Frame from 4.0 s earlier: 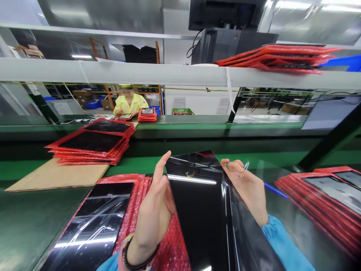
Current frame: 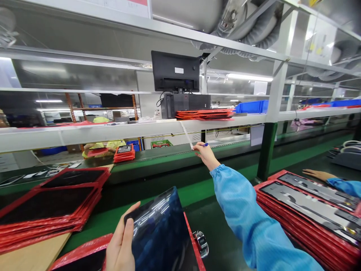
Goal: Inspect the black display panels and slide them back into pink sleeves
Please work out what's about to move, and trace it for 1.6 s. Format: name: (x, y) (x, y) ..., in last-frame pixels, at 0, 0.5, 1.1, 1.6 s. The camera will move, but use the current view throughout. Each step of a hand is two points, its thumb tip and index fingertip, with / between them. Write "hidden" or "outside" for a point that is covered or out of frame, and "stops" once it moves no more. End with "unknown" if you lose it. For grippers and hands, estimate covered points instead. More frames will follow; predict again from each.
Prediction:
black display panel: (159, 237) (154, 238) (153, 250) (147, 253)
blue pen: (203, 145) (200, 149) (174, 234) (162, 240)
left hand: (131, 211)/(137, 204) (125, 212)/(130, 204) (127, 231)/(138, 216) (122, 246)/(140, 219)
right hand: (193, 142)/(192, 142) (188, 147)/(186, 148) (144, 224)/(161, 220) (132, 236)/(150, 237)

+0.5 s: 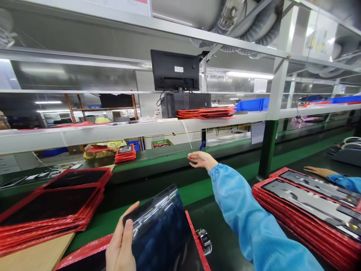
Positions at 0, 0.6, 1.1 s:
black display panel: (159, 236) (159, 247) (153, 251)
blue pen: (202, 147) (179, 232) (168, 237)
left hand: (129, 211)/(134, 203) (133, 230)/(142, 214) (128, 244)/(144, 217)
right hand: (189, 146)/(188, 147) (149, 222)/(166, 218) (138, 234)/(155, 235)

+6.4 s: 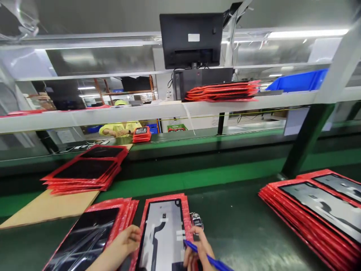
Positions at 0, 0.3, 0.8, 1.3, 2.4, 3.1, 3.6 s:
blue pen: (209, 258) (197, 247) (190, 249) (224, 257) (159, 228) (206, 223) (197, 222)
black display panel: (162, 237) (162, 237) (161, 246) (167, 232) (151, 190) (141, 194) (148, 191)
left hand: (142, 242)/(141, 234) (139, 249)/(143, 238) (138, 242)/(139, 235) (160, 228)/(162, 214) (135, 193)/(125, 175) (122, 198)/(115, 180) (132, 201)/(129, 194)
right hand: (196, 235)/(184, 235) (169, 244)/(181, 257) (172, 251)/(181, 259) (192, 222)/(187, 241) (148, 222)/(148, 236) (174, 192)/(169, 196) (173, 188)/(180, 197)

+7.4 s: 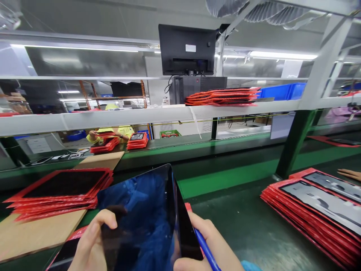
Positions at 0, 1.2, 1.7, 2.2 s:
blue pen: (208, 252) (301, 254) outside outside
black display panel: (148, 224) (210, 264) outside outside
right hand: (173, 268)/(168, 216) (259, 242)/(278, 246) (277, 269)/(276, 245) outside/(302, 263)

